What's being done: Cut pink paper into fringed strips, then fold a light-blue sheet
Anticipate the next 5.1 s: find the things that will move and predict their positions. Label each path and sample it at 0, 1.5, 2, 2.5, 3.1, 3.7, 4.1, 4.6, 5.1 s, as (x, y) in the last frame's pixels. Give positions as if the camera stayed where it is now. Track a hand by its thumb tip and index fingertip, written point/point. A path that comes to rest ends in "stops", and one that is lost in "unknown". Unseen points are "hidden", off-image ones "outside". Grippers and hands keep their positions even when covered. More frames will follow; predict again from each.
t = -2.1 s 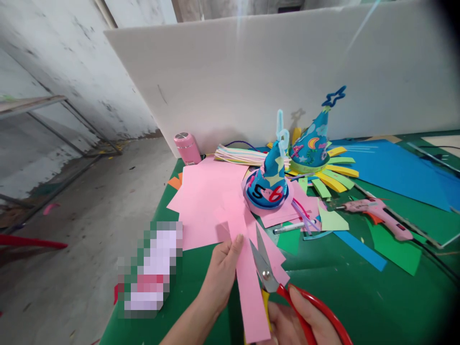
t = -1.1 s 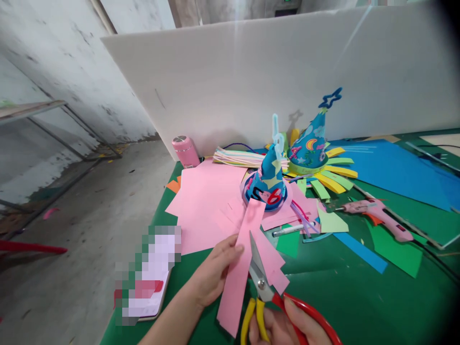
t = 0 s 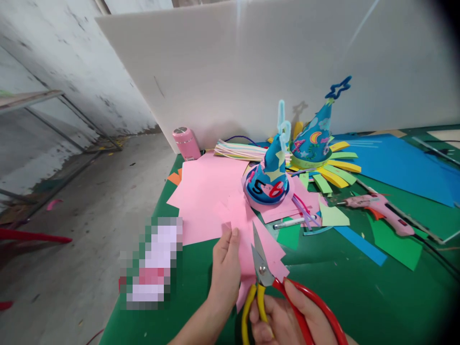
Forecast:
pink paper strip: (244, 251) (246, 255) (242, 259) (243, 259) (244, 269) (247, 274) (244, 271) (248, 271) (249, 272)
left hand: (240, 230)/(245, 241) (243, 242)/(244, 256) (245, 228)/(254, 242) (248, 241)/(249, 239) (241, 242)/(241, 264) (249, 253)/(251, 251) (247, 232)/(249, 247) (247, 235)/(247, 257) (252, 240)/(250, 261)

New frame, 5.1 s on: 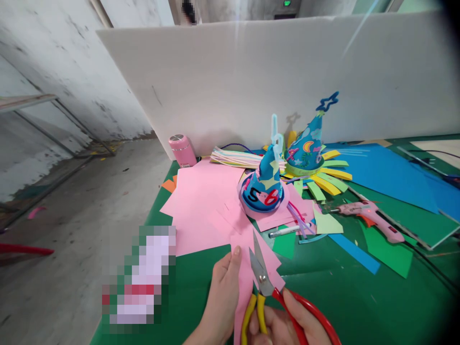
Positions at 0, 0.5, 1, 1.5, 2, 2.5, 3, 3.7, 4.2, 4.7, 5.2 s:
red and yellow handled scissors: (264, 282) (264, 282) (261, 283) (260, 283) (261, 284) (262, 284) (307, 259) (263, 255) (262, 239) (266, 243) (271, 244)
pink paper strip: (244, 285) (244, 287) (242, 284) (243, 285) (244, 286) (244, 286) (242, 294) (250, 280) (229, 268) (245, 282) (261, 275)
left hand: (247, 250)/(245, 273) (248, 254)/(248, 263) (243, 241)/(246, 245) (241, 240)/(245, 246) (243, 243)/(246, 247) (242, 245)/(244, 245) (227, 233)/(235, 239) (228, 231)/(245, 231) (214, 232)/(220, 226) (225, 232)/(234, 229) (238, 235)/(246, 237)
right hand: (285, 283)/(255, 332) (284, 286)/(256, 331) (278, 288)/(263, 335) (278, 288)/(263, 338) (276, 285)/(271, 344) (279, 291)/(268, 342) (312, 273)/(290, 287) (247, 270)/(252, 252) (256, 250)/(256, 239) (252, 260)/(258, 249) (251, 265)/(259, 248)

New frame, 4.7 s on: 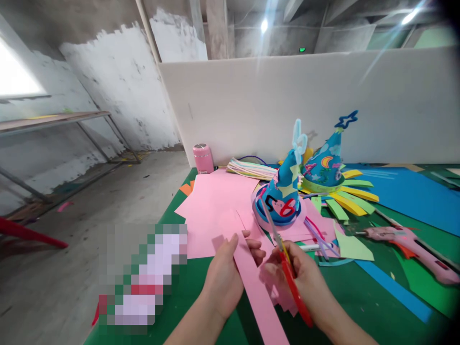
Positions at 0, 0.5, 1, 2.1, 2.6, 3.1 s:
red and yellow handled scissors: (282, 252) (289, 253) (288, 249) (280, 252) (298, 259) (294, 277)
pink paper strip: (257, 292) (276, 285) (272, 282) (253, 266) (236, 252) (248, 267)
left hand: (239, 233)/(248, 233) (253, 238)/(261, 240) (253, 242)/(255, 246) (250, 248)/(255, 233) (237, 233)/(238, 228) (244, 237)/(246, 233)
right hand: (266, 269)/(273, 258) (266, 272)/(275, 257) (267, 268)/(276, 257) (265, 273)/(276, 256) (299, 292)/(295, 280) (278, 311)/(274, 303)

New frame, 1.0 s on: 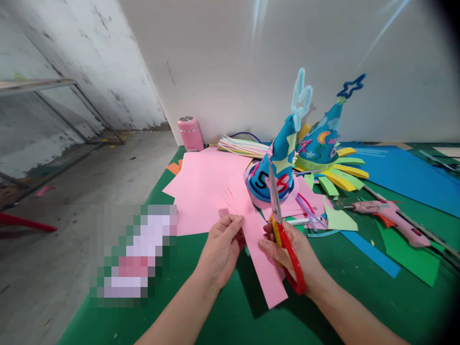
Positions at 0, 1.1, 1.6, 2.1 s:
red and yellow handled scissors: (279, 223) (271, 227) (289, 232) (284, 249)
pink paper strip: (262, 255) (243, 241) (226, 229) (237, 242)
left hand: (244, 218)/(246, 222) (240, 224)/(246, 210) (227, 210)/(228, 205) (233, 214)/(236, 210)
right hand: (257, 242)/(267, 232) (255, 247)/(266, 231) (289, 264)/(285, 252) (268, 282)/(264, 273)

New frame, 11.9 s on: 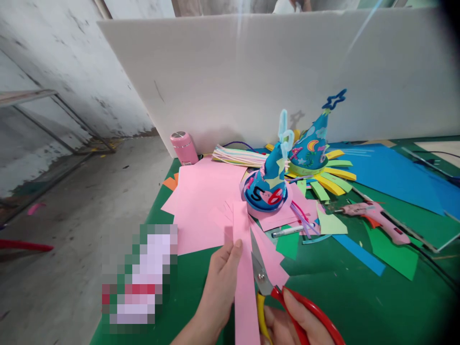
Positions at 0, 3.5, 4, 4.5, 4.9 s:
pink paper strip: (244, 276) (246, 285) (241, 287) (246, 287) (247, 288)
left hand: (244, 240)/(254, 255) (249, 247)/(253, 268) (240, 239)/(251, 247) (250, 238)/(251, 256) (247, 240)/(248, 261)

